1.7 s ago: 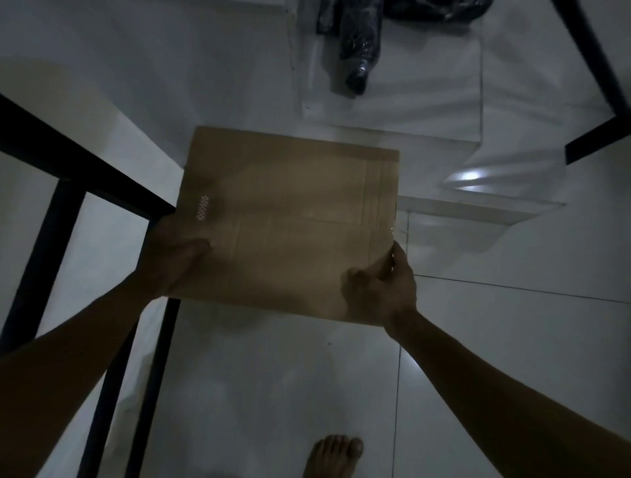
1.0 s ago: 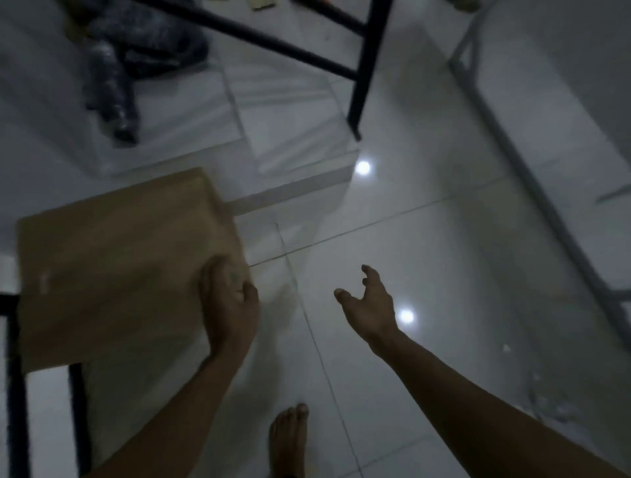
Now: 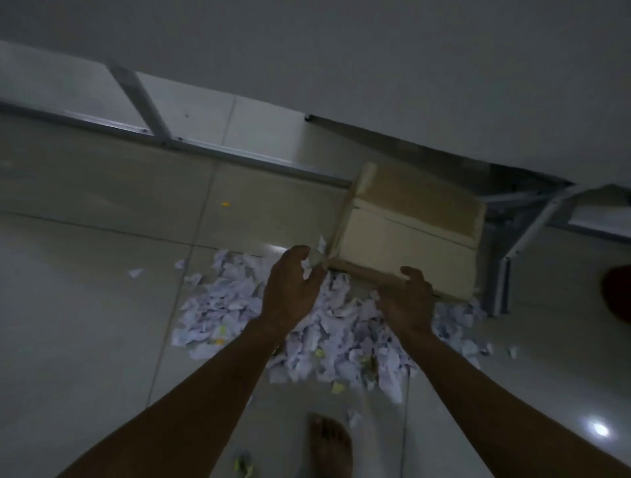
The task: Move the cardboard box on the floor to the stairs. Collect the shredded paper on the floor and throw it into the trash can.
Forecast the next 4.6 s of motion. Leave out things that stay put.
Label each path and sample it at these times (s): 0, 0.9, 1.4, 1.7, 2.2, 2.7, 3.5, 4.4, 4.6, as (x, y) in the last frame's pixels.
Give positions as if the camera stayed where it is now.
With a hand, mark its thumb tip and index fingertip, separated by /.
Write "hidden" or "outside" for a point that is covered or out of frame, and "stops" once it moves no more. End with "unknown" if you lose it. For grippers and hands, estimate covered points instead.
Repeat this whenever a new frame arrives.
small taped cream and brown cardboard box: (409, 235) (434, 245) (239, 244) outside hidden hidden hidden hidden hidden
left hand: (321, 265)/(307, 249) (379, 265)/(360, 246) (109, 350)/(91, 309) outside unknown
right hand: (381, 284)/(400, 269) (463, 294)/(491, 298) (305, 316)/(348, 284) outside unknown

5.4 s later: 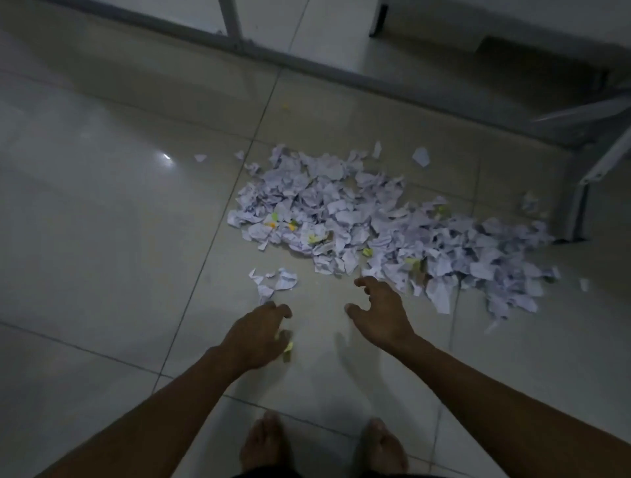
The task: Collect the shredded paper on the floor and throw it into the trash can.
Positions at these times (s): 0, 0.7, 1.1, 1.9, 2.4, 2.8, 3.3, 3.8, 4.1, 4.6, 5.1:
pile of shredded white paper: (380, 227) (380, 227) (380, 227) (369, 229) (367, 232) (366, 234) (340, 230) (319, 215) (318, 216) (309, 205) (314, 204)
left hand: (290, 335)/(290, 312) (296, 327)/(287, 332) (285, 296)/(280, 294) (334, 279)/(315, 237) (325, 269)/(320, 248) (306, 234)/(300, 221) (255, 192)/(238, 173) (236, 157)/(221, 147) (275, 174)/(270, 156) (264, 153)/(267, 143) (286, 167)/(293, 162)
right hand: (346, 301)/(355, 279) (338, 317)/(340, 304) (386, 335)/(396, 318) (359, 285)/(367, 267) (380, 277)/(380, 264) (361, 252)/(364, 236) (313, 224)/(305, 188) (272, 196)/(273, 156) (266, 182)/(277, 145) (273, 145)/(290, 152) (278, 129)/(280, 119)

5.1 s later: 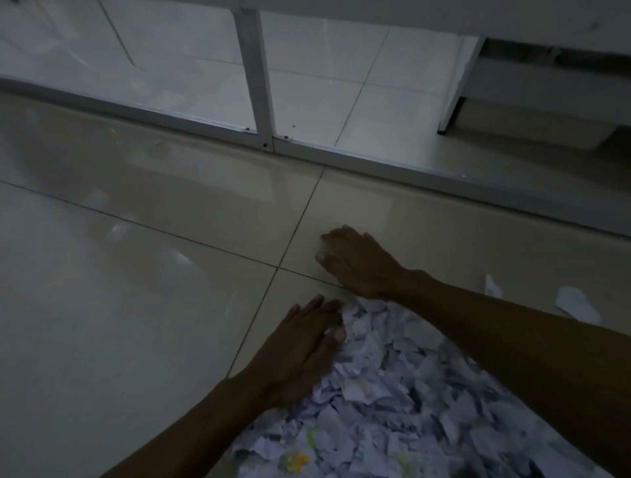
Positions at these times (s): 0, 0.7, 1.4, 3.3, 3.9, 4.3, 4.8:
pile of shredded white paper: (394, 404) (449, 452) outside outside outside outside outside
left hand: (341, 330)/(348, 309) (368, 321)/(357, 306) (355, 442)/(325, 322) (475, 443)/(458, 430) outside/(452, 385) (455, 441)/(438, 372) (487, 426)/(412, 357)
right hand: (322, 252)/(324, 234) (455, 309)/(444, 289) (546, 385)/(518, 323) (458, 457)/(440, 374) (415, 463)/(436, 373) outside/(444, 374) (421, 472)/(423, 393)

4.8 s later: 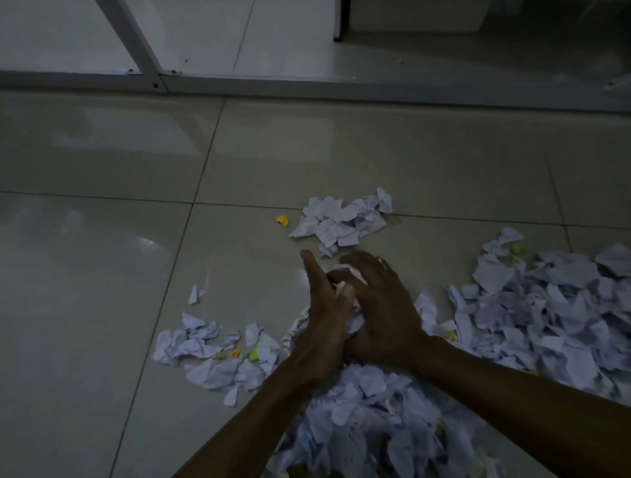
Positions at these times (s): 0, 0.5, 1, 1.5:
pile of shredded white paper: (375, 379) (383, 391) (353, 403) (354, 394)
left hand: (359, 271)/(311, 243) (334, 276)/(279, 222) (217, 379)/(162, 295) outside/(250, 327)
right hand: (327, 324)/(329, 271) (317, 339)/(327, 302) (338, 302)/(362, 306) (350, 284)/(367, 294)

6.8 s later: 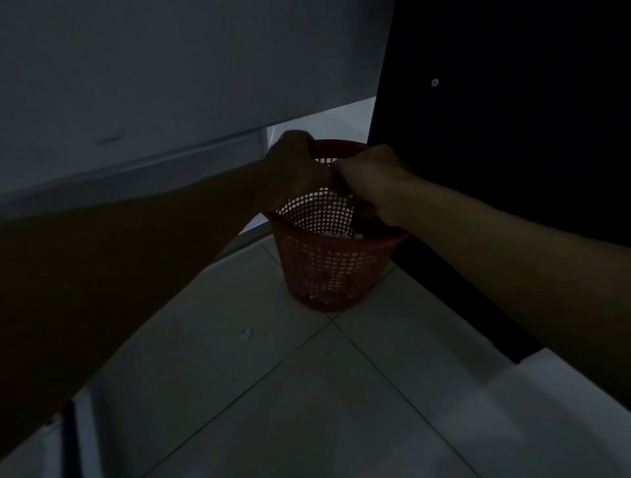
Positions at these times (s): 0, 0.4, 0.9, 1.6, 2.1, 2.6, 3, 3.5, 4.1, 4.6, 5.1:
pile of shredded white paper: (335, 237) (335, 237) (335, 237) (335, 237) (335, 237) outside outside hidden hidden outside outside
small white paper scrap: (246, 334) (246, 334) (272, 289) (327, 194) hidden hidden hidden hidden hidden hidden hidden
left hand: (338, 173)/(323, 150) (194, 238)/(194, 237) (177, 393)/(180, 396) (159, 370)/(164, 372) (109, 456)/(113, 461) outside outside outside outside unknown
right hand: (333, 165)/(336, 168) (242, 285)/(236, 278) (250, 347)/(246, 344) (316, 191)/(314, 188) outside outside unknown

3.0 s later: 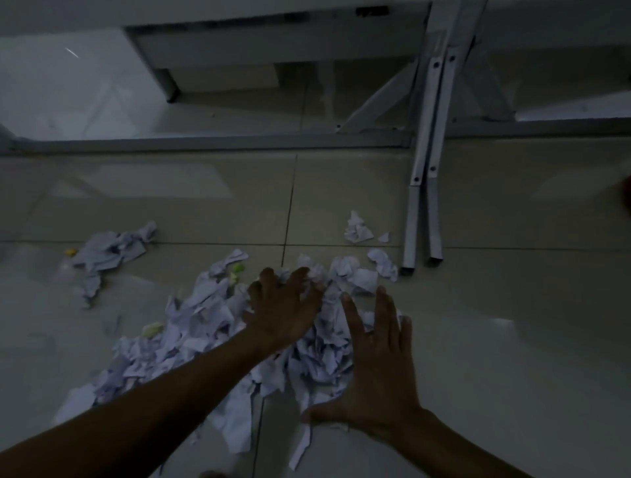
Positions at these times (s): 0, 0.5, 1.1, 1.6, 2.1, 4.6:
pile of shredded white paper: (246, 340) (216, 354) (198, 368) (238, 356) (272, 357) outside
left hand: (320, 285)/(304, 269) (305, 312)/(316, 328) (289, 334)/(293, 337) (200, 386)/(197, 297) (297, 389)/(274, 302) unknown
right hand: (298, 409)/(347, 292) (281, 378)/(311, 299) (308, 360)/(304, 339) (312, 358)/(313, 356) (298, 357)/(304, 363) outside

